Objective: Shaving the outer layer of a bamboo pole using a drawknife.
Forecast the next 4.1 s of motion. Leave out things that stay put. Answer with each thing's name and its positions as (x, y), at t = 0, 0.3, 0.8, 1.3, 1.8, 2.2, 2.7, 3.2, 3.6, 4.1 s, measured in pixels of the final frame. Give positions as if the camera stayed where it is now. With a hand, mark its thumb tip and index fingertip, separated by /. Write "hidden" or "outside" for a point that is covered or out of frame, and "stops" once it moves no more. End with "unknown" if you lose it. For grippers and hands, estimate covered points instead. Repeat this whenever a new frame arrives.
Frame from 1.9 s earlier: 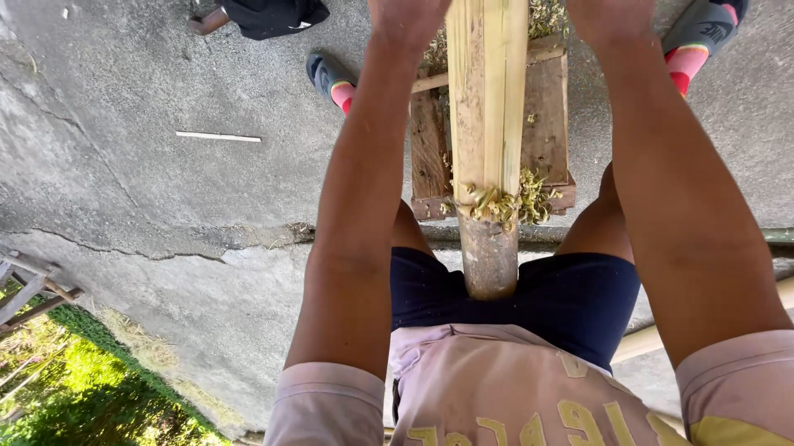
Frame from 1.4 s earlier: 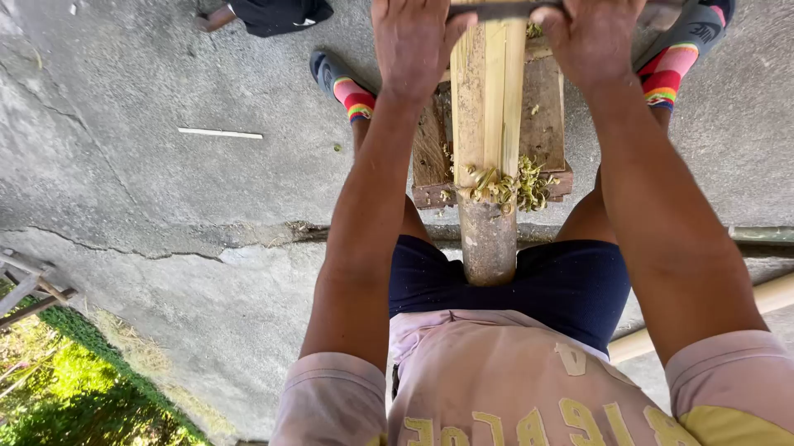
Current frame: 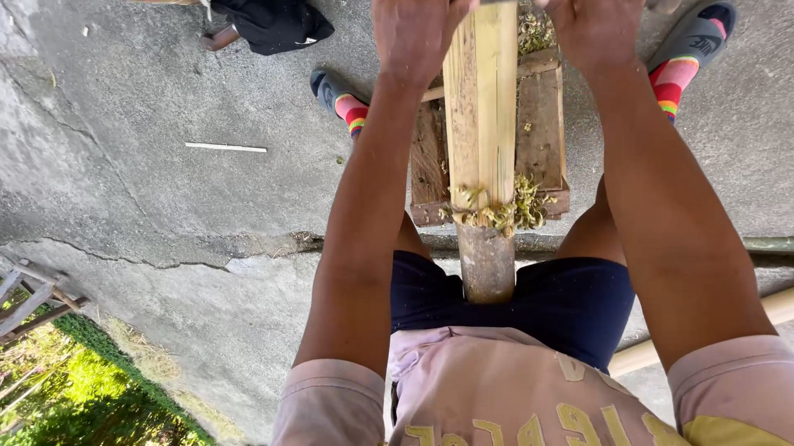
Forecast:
dark metal drawknife: hidden (510, 0) (515, 70) (515, 136) (524, 155) (543, 25) outside (537, 160) (531, 141) outside

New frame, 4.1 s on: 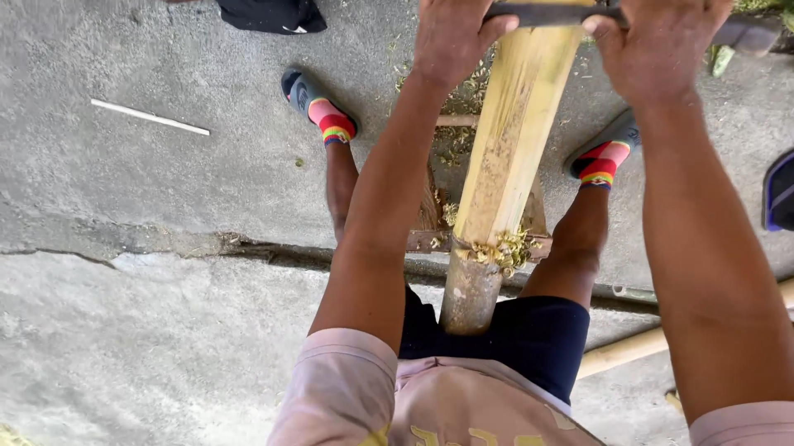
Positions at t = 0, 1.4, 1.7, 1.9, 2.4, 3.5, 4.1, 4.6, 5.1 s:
dark metal drawknife: (564, 15) hidden (547, 69) (535, 129) (510, 205) (549, 73) (509, 208) (535, 28) (555, 45)

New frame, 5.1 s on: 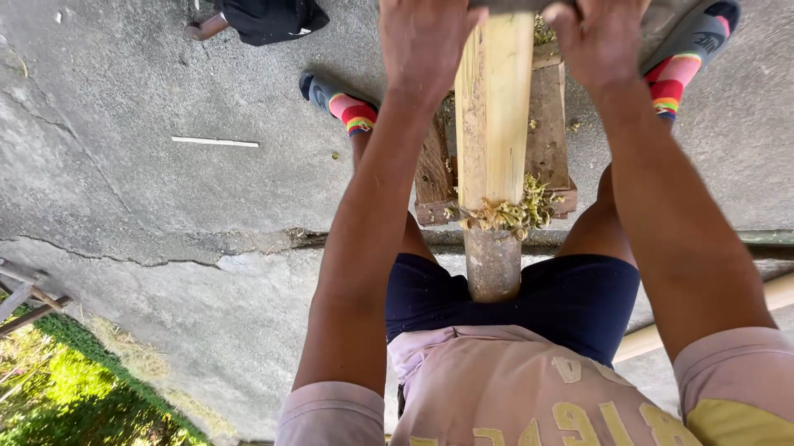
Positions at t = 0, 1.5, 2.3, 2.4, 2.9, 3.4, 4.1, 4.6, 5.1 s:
dark metal drawknife: (521, 4) (510, 186) (501, 170) (506, 181) (552, 43) outside (536, 174) (553, 7) outside
left hand: (483, 6)/(457, 8) (472, 198)/(453, 201) (472, 185)/(454, 190) (471, 194)/(453, 195) (497, 46)/(476, 38) unknown

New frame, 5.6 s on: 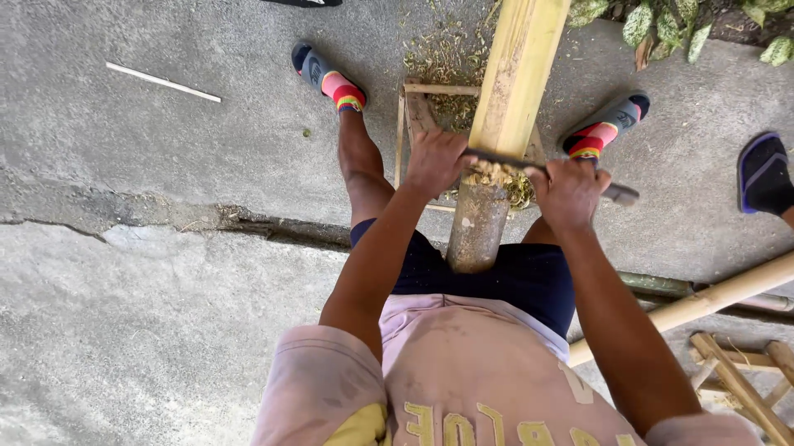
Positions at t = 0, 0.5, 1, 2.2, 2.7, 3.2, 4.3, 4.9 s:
dark metal drawknife: (521, 165) (558, 12) outside (524, 99) (539, 51) outside outside (523, 169)
left hand: (478, 157)/(461, 150) (512, 12)/(489, 5) outside (490, 98)/(475, 88) (507, 44)/(490, 39) outside outside (494, 163)/(476, 162)
right hand: (531, 166)/(550, 177) (571, 26)/(593, 45) outside (530, 106)/(544, 120) (546, 63)/(559, 74) outside (583, 6)/(595, 15) (538, 173)/(549, 181)

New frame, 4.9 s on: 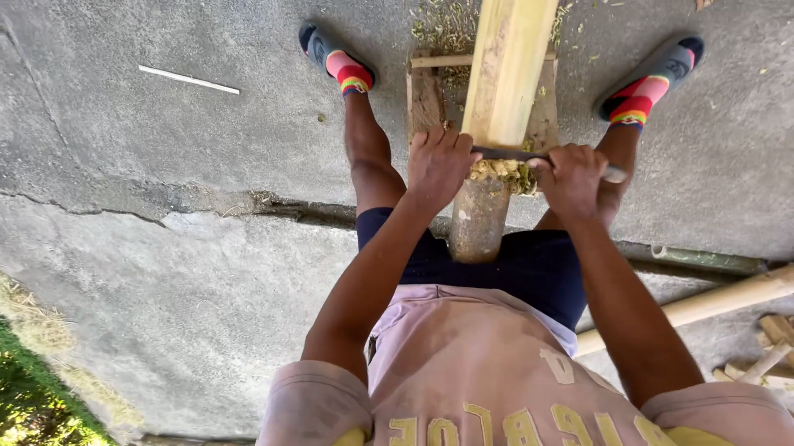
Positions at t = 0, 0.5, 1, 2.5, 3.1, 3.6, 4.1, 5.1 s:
dark metal drawknife: (515, 155) (531, 89) (552, 1) hidden (520, 165) outside outside (544, 2)

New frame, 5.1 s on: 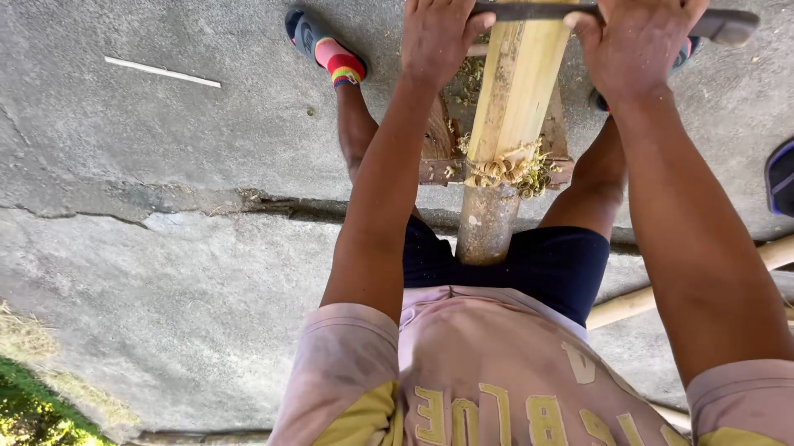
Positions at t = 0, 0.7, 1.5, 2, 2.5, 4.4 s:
dark metal drawknife: (561, 11) (526, 138) (557, 20) (538, 166) (552, 146) (546, 58)
right hand: (581, 32)/(607, 32) (538, 143)/(560, 146) (573, 35)/(600, 46) (543, 170)/(566, 171) (553, 161)/(569, 173) (563, 66)/(584, 71)

